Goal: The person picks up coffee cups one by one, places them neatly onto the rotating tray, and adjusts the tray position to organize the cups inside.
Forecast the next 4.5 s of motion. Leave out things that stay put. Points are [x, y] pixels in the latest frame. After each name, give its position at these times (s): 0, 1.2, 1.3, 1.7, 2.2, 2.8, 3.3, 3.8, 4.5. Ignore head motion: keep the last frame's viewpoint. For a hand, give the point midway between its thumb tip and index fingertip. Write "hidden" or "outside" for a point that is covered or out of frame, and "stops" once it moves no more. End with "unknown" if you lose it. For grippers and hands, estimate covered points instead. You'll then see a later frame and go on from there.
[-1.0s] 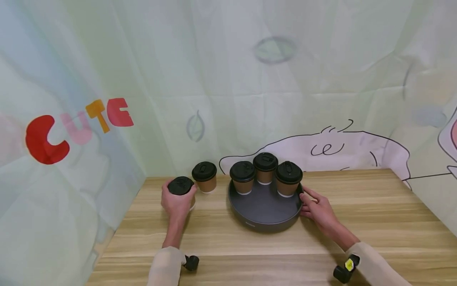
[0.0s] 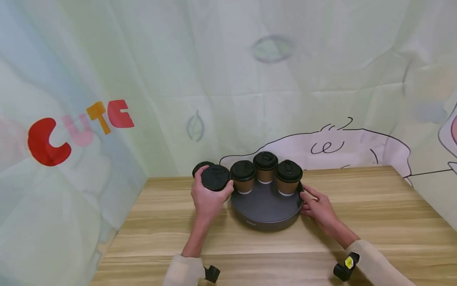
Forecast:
brown coffee cup with black lid: [216, 184] [243, 189] [243, 190] [245, 193] [247, 195] [246, 196] [246, 198] [246, 198] [242, 190]
left hand: [212, 173] [237, 178] [238, 178] [240, 182] [241, 185] [241, 186] [218, 181] [220, 191] [221, 192]

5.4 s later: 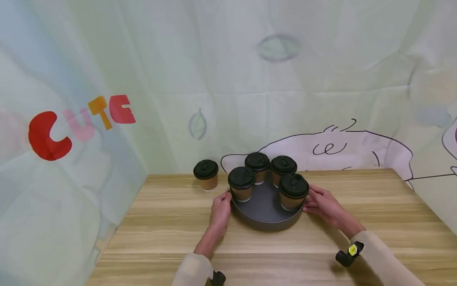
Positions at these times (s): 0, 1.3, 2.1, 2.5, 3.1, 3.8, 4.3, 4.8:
brown coffee cup with black lid: [207, 175] [207, 175] [207, 175] [208, 176] [205, 172] [242, 175] [266, 199] [266, 204]
left hand: [224, 193] [198, 157] [198, 164] [203, 167] [201, 162] [239, 166] [263, 191] [263, 198]

